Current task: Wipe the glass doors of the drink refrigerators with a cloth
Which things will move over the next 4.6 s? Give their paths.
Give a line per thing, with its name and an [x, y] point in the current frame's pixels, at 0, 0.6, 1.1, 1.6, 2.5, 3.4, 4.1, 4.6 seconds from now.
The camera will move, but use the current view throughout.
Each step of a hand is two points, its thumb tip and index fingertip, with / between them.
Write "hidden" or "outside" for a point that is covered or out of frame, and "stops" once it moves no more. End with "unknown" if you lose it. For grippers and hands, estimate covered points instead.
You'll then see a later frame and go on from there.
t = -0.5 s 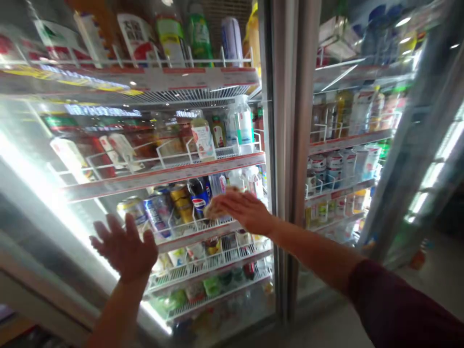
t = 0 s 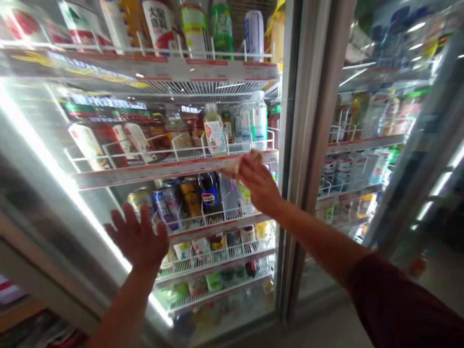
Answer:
beige patterned cloth: [241, 165] [255, 157] [261, 164] [259, 174] [255, 166] [256, 183] [230, 234] [192, 220]
left hand: [165, 223]/[143, 208] [165, 222]/[143, 205] [166, 223]/[144, 205] [165, 223]/[143, 206] [166, 222]/[144, 204] [166, 222]/[136, 205] [162, 222]/[138, 207] [148, 227]/[135, 206]
right hand: [248, 185]/[233, 174] [256, 187]/[247, 174] [262, 194]/[252, 182] [262, 199]/[252, 189] [256, 196]/[243, 184] [260, 209]/[248, 200] [246, 234]/[233, 230] [213, 232]/[197, 229]

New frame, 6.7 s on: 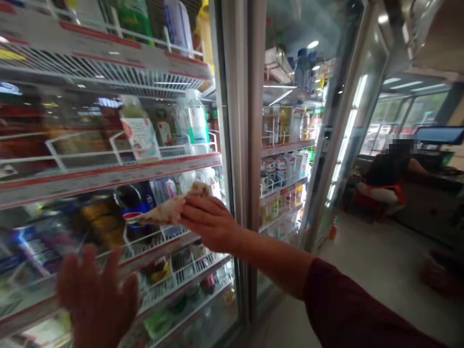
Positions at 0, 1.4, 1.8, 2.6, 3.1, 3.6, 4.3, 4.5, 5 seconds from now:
beige patterned cloth: [178, 206] [271, 153] [288, 134] [293, 133] [276, 115] [264, 199] [266, 152] [272, 207] [262, 133]
left hand: [152, 268]/[134, 247] [277, 169]/[285, 157] [295, 146]/[302, 131] [300, 147]/[298, 135] [279, 130]/[279, 113] [276, 200]/[265, 193] [274, 156]/[267, 142] [279, 202]/[270, 195] [269, 138]/[260, 121]
right hand: [199, 220]/[176, 215] [312, 151]/[319, 138] [313, 151]/[317, 138] stops

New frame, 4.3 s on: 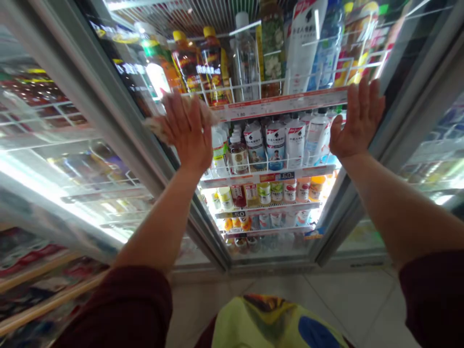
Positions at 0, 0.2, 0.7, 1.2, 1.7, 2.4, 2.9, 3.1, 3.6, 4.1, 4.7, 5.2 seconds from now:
beige patterned cloth: [180, 122] [211, 196] [149, 90] [175, 148] [199, 145] [238, 151] [204, 112] [212, 146] [219, 149] [196, 83] [176, 63] [273, 45]
left hand: [206, 128]/[191, 104] [227, 192]/[223, 180] [177, 97]/[150, 66] [193, 152]/[187, 132] [215, 147]/[218, 127] [250, 161]/[265, 150] [225, 131]/[231, 107] [220, 153]/[236, 143] [228, 156]/[242, 145] [222, 108]/[226, 76] [211, 87]/[206, 39] [280, 69]/[303, 8]
right hand: [336, 117]/[352, 87] [335, 119]/[351, 88] [335, 119]/[346, 89] [348, 52]/[368, 7] [340, 38]/outside [344, 42]/outside [335, 48]/outside [337, 45]/outside [344, 39]/outside [343, 41]/outside [348, 39]/outside [294, 90]/[295, 54]

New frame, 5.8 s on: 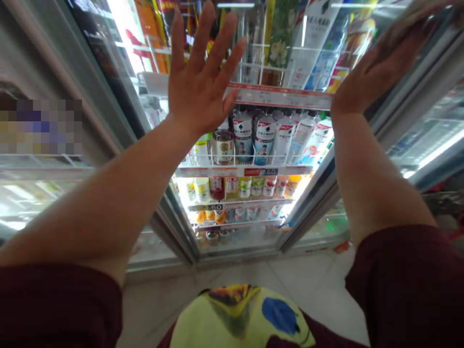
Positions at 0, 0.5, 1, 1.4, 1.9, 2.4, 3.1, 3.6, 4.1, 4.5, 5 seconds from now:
beige patterned cloth: [410, 29] [313, 79] [280, 102] [306, 73] [285, 92] [280, 110] [297, 129] [300, 146] [304, 176] [322, 132] [300, 141]
left hand: [239, 99]/[245, 42] [241, 92]/[241, 44] [241, 97]/[247, 42] [237, 95]/[250, 37] [230, 93]/[243, 43] [231, 92]/[243, 33] [232, 92]/[241, 40] [232, 102]/[231, 58] [223, 153]/[226, 131] stops
right hand: [340, 43]/[334, 26] [312, 100]/[315, 67] [281, 113]/[275, 95] [297, 92]/[295, 71] [274, 113]/[271, 87] [279, 123]/[275, 101] [300, 141]/[292, 127] [306, 155]/[298, 142] [306, 180]/[299, 171] [312, 153]/[322, 135] [292, 161]/[296, 143]

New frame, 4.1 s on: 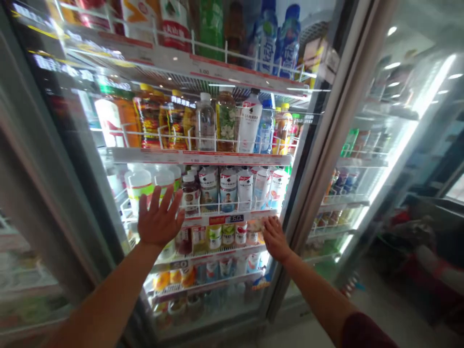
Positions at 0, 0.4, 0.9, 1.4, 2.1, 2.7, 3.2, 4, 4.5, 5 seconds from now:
beige patterned cloth: [264, 224] [268, 186] [253, 193] [248, 190] [225, 209] [251, 171] [247, 173] [237, 203] [251, 182] [199, 221]
left hand: [184, 208]/[182, 191] [185, 210]/[184, 192] [185, 210]/[183, 192] [184, 210]/[181, 193] [183, 210]/[182, 193] [185, 210]/[183, 192] [184, 210]/[183, 193] [182, 209]/[181, 193] [182, 209]/[180, 193] [221, 249]/[226, 229]
right hand: [267, 227]/[258, 219] [265, 203]/[266, 189] [249, 211]/[248, 196] [245, 208]/[239, 194] [229, 218]/[218, 209] [253, 187]/[248, 173] [248, 188]/[241, 174] [242, 216]/[232, 204] [245, 200]/[243, 185] [208, 235]/[196, 222]

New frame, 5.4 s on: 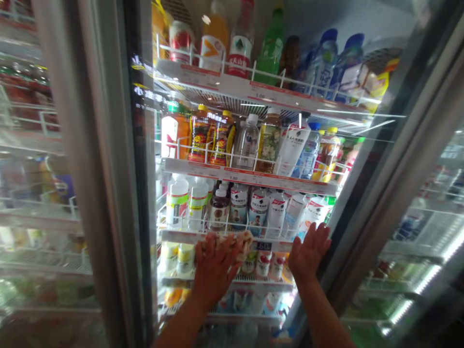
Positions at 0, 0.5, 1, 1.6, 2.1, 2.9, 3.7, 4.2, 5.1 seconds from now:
beige patterned cloth: [226, 246] [242, 239] [237, 244] [251, 254] [260, 248] [216, 204] [206, 254] [172, 235] [157, 204]
left hand: [239, 260]/[241, 242] [253, 253]/[267, 239] [246, 255]/[254, 240] [259, 270]/[269, 255] [264, 262]/[276, 248] [227, 220]/[222, 200] [212, 262]/[207, 246] [184, 249]/[180, 230] [169, 221]/[160, 201]
right hand: [297, 238]/[315, 225] [295, 240]/[312, 226] [295, 241]/[312, 228] [296, 242]/[312, 229] [296, 244]/[310, 232] [310, 260]/[322, 238] [299, 248]/[309, 236] [276, 233]/[290, 217] [278, 235]/[291, 221]

